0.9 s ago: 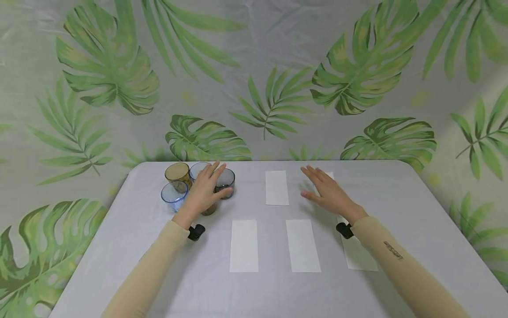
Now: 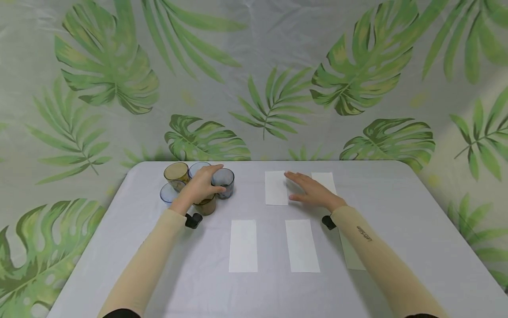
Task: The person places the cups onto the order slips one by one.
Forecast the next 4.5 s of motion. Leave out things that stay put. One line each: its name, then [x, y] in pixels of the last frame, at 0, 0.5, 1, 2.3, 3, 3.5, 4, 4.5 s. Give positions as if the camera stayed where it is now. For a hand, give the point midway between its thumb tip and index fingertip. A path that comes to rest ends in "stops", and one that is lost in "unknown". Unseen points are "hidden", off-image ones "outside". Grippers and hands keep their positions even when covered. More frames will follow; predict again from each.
gray glass cup: [223, 183] [224, 183] [223, 183] [247, 183] [257, 182] [266, 181] [273, 183] [277, 182]
left hand: [229, 176] [230, 178] [230, 178] [253, 179] [264, 178] [272, 177] [279, 178] [283, 177]

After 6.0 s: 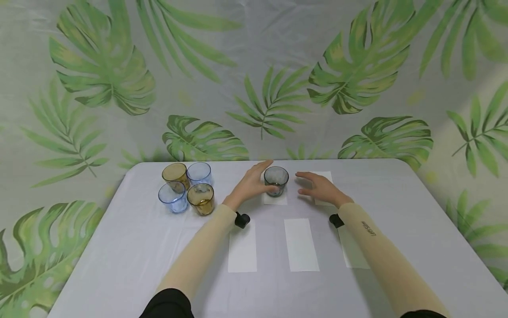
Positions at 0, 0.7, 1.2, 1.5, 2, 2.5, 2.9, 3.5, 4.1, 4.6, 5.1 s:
amber glass cup: [202, 199] [202, 199] [202, 199] [202, 199] [202, 199] [202, 199] [202, 199] [201, 199] [204, 199] [217, 198] [236, 197]
left hand: [278, 174] [265, 175] [251, 177] [240, 180] [218, 184] [208, 190] [210, 191] [209, 193] [211, 194] [225, 193] [243, 192]
right hand: [300, 182] [316, 182] [324, 184] [328, 184] [332, 186] stops

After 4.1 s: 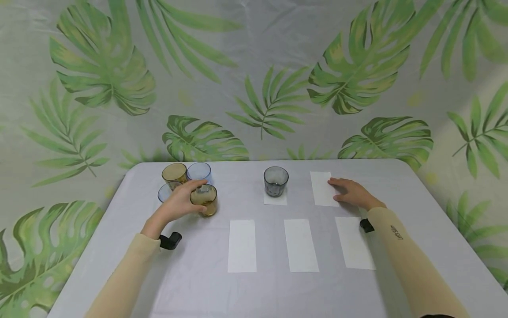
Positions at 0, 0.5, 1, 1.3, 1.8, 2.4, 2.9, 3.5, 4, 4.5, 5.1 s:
amber glass cup: [204, 200] [217, 198] [235, 197] [248, 200] [266, 202] [289, 204] [301, 200] [313, 192] [322, 188] [324, 184] [327, 182]
left hand: [211, 194] [224, 193] [243, 192] [256, 195] [273, 197] [296, 200] [308, 195] [321, 187] [328, 181] [330, 177] [334, 174]

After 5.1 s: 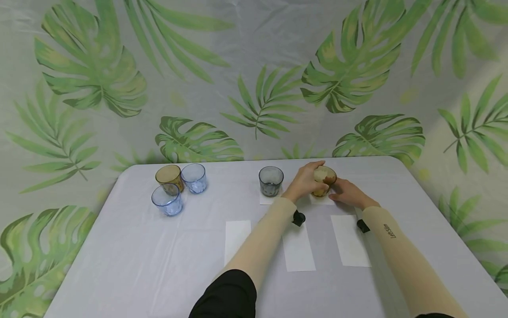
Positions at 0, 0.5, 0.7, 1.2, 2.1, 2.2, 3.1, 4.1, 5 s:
left hand: [328, 173] [327, 174] [324, 175] [324, 173] [324, 172] [324, 173] [303, 183] [255, 190] [214, 193]
right hand: [329, 188] [329, 188] [329, 187] [328, 187] [329, 188] [329, 187] [332, 187] [342, 193] [349, 204]

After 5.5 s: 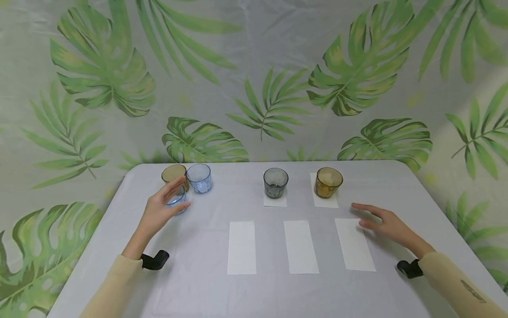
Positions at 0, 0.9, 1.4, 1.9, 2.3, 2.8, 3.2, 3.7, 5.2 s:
blue glass cup: [175, 201] [175, 201] [175, 201] [173, 199] [173, 200] [183, 201] [201, 201] [225, 205] [295, 218]
left hand: [191, 190] [170, 194] [172, 195] [174, 195] [174, 196] [184, 197] [202, 198] [226, 201] [295, 214]
right hand: [356, 213] [363, 227] [364, 237] [363, 241] stops

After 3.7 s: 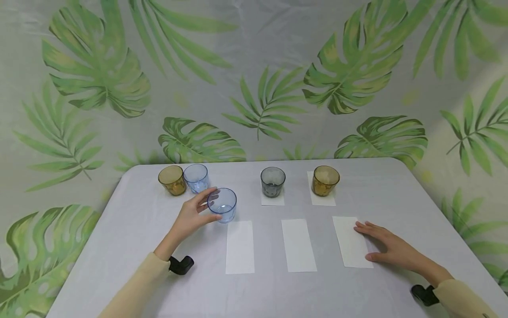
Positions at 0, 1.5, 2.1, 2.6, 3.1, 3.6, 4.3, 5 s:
blue glass cup: [222, 205] [291, 217] [312, 223] [330, 228] [344, 230] [357, 234] [362, 236] [361, 235]
left hand: [223, 201] [292, 213] [312, 219] [329, 223] [343, 225] [357, 228] [363, 231] [361, 229]

